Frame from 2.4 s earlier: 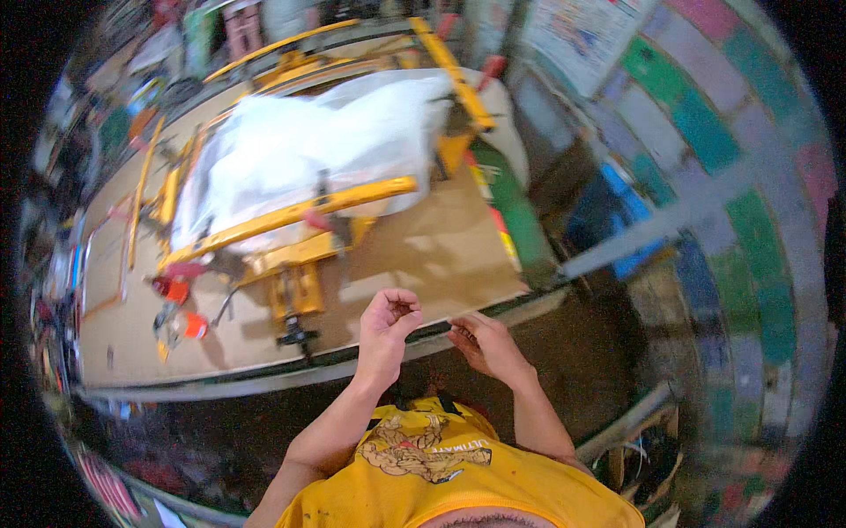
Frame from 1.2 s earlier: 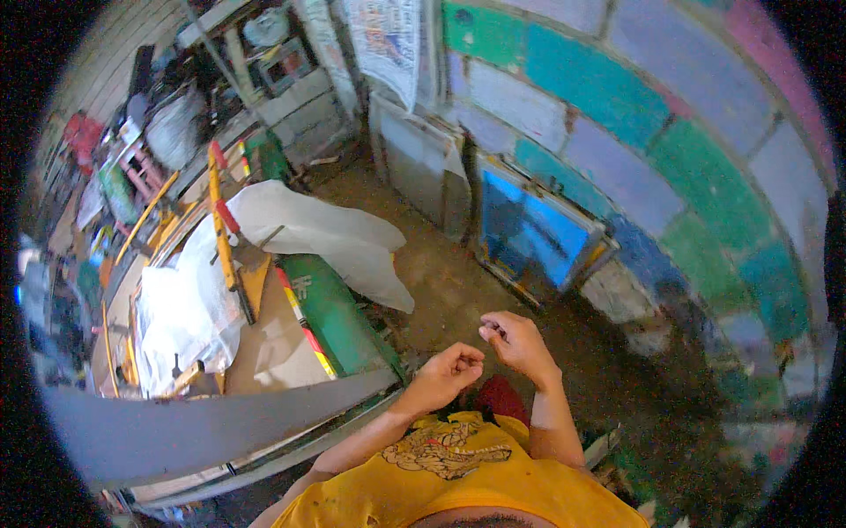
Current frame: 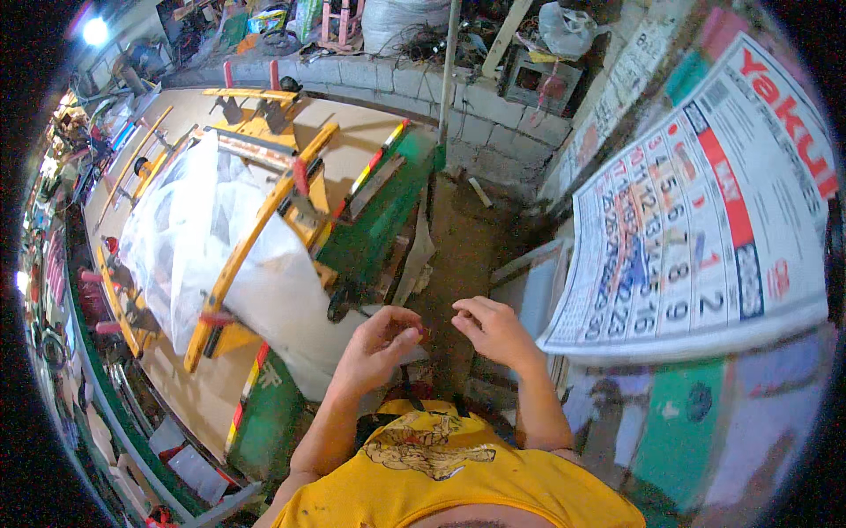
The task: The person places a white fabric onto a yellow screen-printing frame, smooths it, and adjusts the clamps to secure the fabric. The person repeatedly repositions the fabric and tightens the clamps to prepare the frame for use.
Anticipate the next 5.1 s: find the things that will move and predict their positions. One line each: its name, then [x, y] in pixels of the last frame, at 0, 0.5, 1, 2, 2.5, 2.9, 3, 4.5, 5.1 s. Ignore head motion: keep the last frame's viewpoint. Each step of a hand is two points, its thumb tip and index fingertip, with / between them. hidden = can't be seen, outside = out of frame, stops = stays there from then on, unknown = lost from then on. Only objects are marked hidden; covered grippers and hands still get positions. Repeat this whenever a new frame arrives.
white mesh fabric: [218, 257] [218, 257] [218, 257] [218, 257] [218, 257] [218, 257] [218, 257] [204, 252] [186, 246]
left hand: [418, 330]/[417, 321] [479, 145]/[474, 146] [462, 77]/[456, 77] [358, 80]/[355, 85] [289, 66]/[283, 69] [236, 89]/[228, 93] [232, 92]/[224, 97] [195, 142]/[194, 147] [151, 141]/[151, 152]
right hand: [458, 320]/[459, 307] [499, 146]/[498, 141] [451, 67]/[445, 66] [337, 65]/[331, 69] [259, 85]/[255, 91] [225, 114]/[219, 119] [222, 121]/[217, 127] [177, 127]/[165, 149] [166, 113]/[145, 137]

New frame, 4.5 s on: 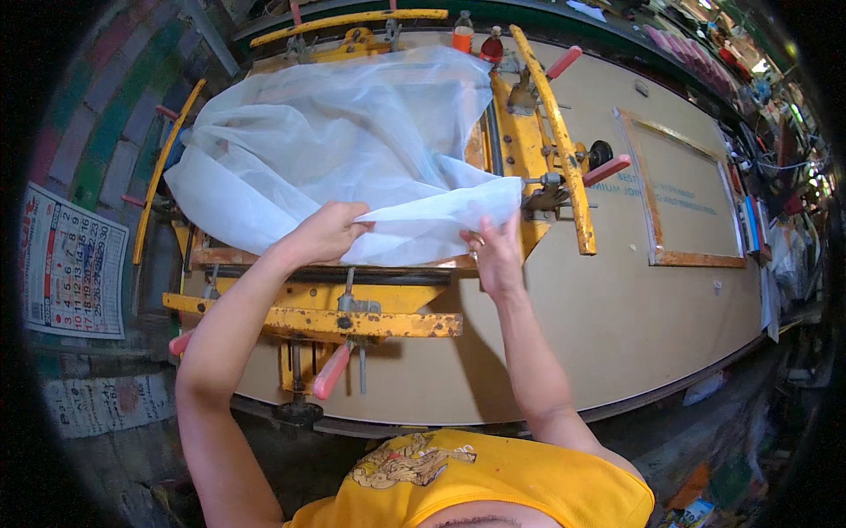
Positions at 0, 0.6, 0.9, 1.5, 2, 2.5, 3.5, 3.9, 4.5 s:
white mesh fabric: [346, 158] [371, 143] [365, 150] [365, 152] [347, 174] [352, 198] [349, 194] [357, 193] [362, 186]
left hand: [363, 220]/[367, 216] [309, 100]/[320, 102] [310, 109]/[294, 92] [327, 175]/[328, 141] [348, 269]/[353, 243] [326, 269]/[334, 260] [323, 279]/[337, 270] [333, 295]/[351, 279] [331, 292]/[338, 282]
right hand: [474, 223]/[503, 187] [463, 187]/[518, 130] [497, 177]/[469, 160] [539, 180]/[513, 166] [481, 245]/[493, 208] [523, 312]/[529, 292] [517, 282]/[527, 266] [545, 243]/[541, 227] [534, 240]/[551, 228]

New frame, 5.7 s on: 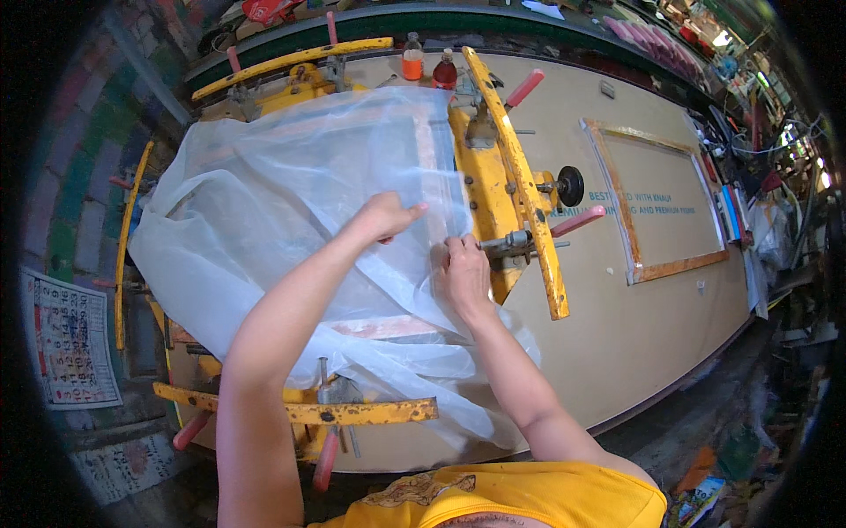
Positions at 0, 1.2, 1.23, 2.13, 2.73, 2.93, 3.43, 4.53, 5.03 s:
white mesh fabric: [311, 238] [322, 271] [320, 274] [323, 267] [321, 263] stops
left hand: [419, 216]/[395, 230] [294, 373]/[300, 356] [299, 371]/[303, 357] [275, 369]/[281, 361] [268, 363]/[265, 360] [268, 363]/[265, 359] [279, 375]/[278, 369] [273, 371]/[269, 369] [268, 377]/[267, 370]
right hand: [449, 259]/[450, 250] [438, 413]/[443, 363] [438, 410]/[441, 362] [462, 378]/[461, 367] [464, 379]/[457, 374] [465, 381]/[459, 375] [464, 380]/[460, 372] [462, 384]/[456, 377] [455, 385]/[449, 378]

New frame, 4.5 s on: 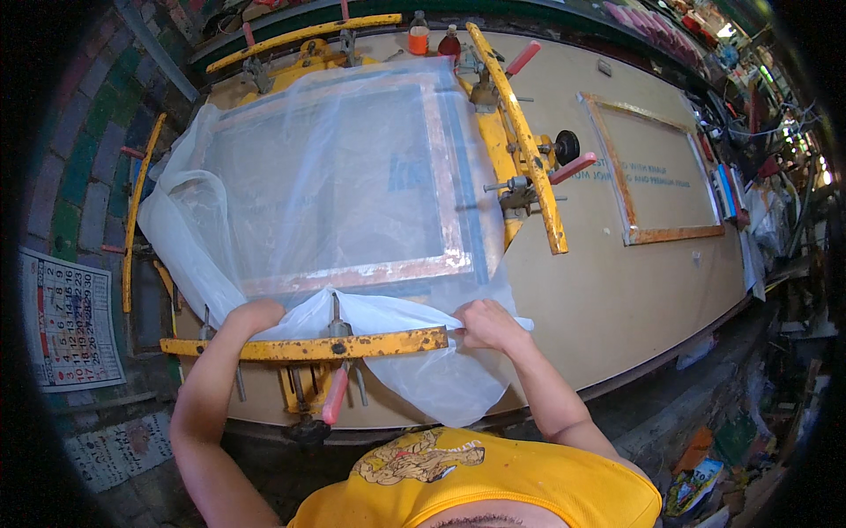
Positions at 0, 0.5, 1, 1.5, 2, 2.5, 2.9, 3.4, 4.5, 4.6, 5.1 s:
yellow metal clamp bar: [526, 133] [526, 133] [526, 133] [526, 133] [526, 133] [520, 126] [500, 125] [457, 164] [469, 152] stops
left hand: [282, 325]/[278, 324] [276, 331]/[275, 325] [273, 331]/[270, 324] [273, 289]/[280, 256] [349, 309]/[358, 276] [461, 315]/[475, 291] [451, 292]/[459, 274] [442, 289]/[449, 272] [420, 300]/[427, 282] stops
right hand: [467, 332]/[462, 326] [460, 334]/[455, 327] [457, 333]/[450, 323] [451, 341]/[457, 288] [548, 268]/[552, 271] [530, 212]/[535, 211] [505, 254]/[509, 242] [470, 278]/[474, 272] [473, 253]/[478, 245] [471, 255]/[479, 240] [480, 256]/[493, 239]

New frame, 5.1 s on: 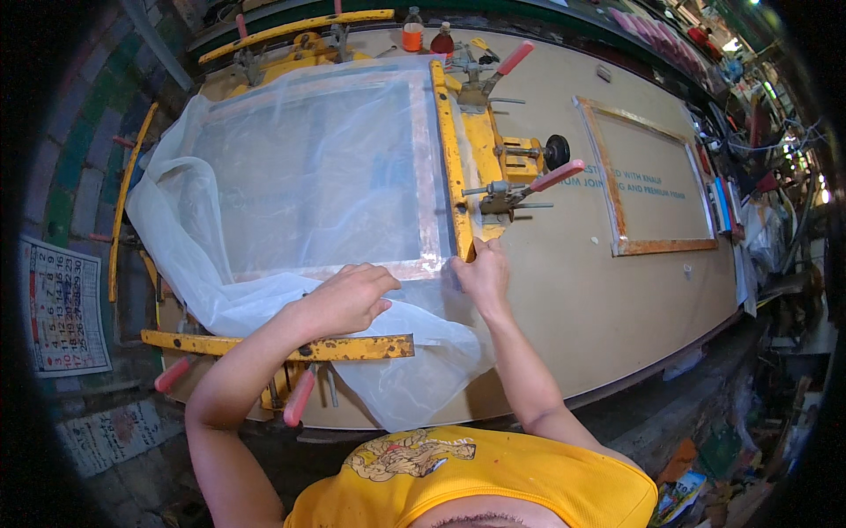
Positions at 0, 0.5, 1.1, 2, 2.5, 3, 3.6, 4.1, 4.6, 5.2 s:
white mesh fabric: [307, 211] [304, 210] [306, 204] [284, 192] stops
left hand: [387, 307]/[394, 289] [383, 308]/[390, 289] [381, 312]/[387, 293] [366, 444]/[369, 427] [350, 472]/[348, 457] [232, 495]/[227, 485] [178, 479]/[174, 472] [120, 425]/[118, 418] [89, 361]/[88, 354] [86, 260]/[87, 253]
right hand: [458, 260]/[473, 244] [450, 275]/[469, 253] [457, 289]/[464, 261] [473, 312]/[482, 298] [389, 411]/[389, 407] [239, 468]/[232, 463] [179, 449]/[173, 442] [139, 417]/[128, 410] [108, 372]/[107, 363] [106, 271]/[109, 264]

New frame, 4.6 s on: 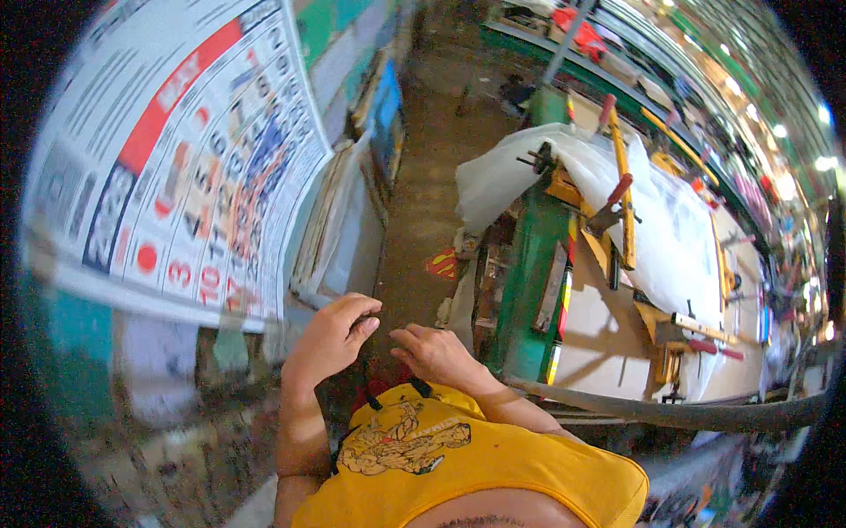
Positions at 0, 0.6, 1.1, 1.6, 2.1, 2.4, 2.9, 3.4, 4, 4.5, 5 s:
white mesh fabric: [648, 224] [648, 224] [648, 224] [648, 224] [648, 224] [648, 224] [646, 241] stops
left hand: [378, 323]/[377, 308] [472, 150]/[479, 144] [513, 93]/[520, 94] [535, 71]/[540, 75] [575, 100]/[576, 105] [608, 138]/[620, 142] [613, 150]/[618, 156] [598, 151]/[605, 159] stops
right hand: [398, 353]/[397, 336] [491, 195]/[498, 190] [504, 127]/[511, 126] [534, 91]/[539, 92] [563, 98]/[565, 101] [575, 96]/[579, 98] [586, 100]/[591, 102] [583, 102]/[587, 104] [581, 103]/[585, 107] [579, 103]/[584, 108] [588, 79]/[600, 82]

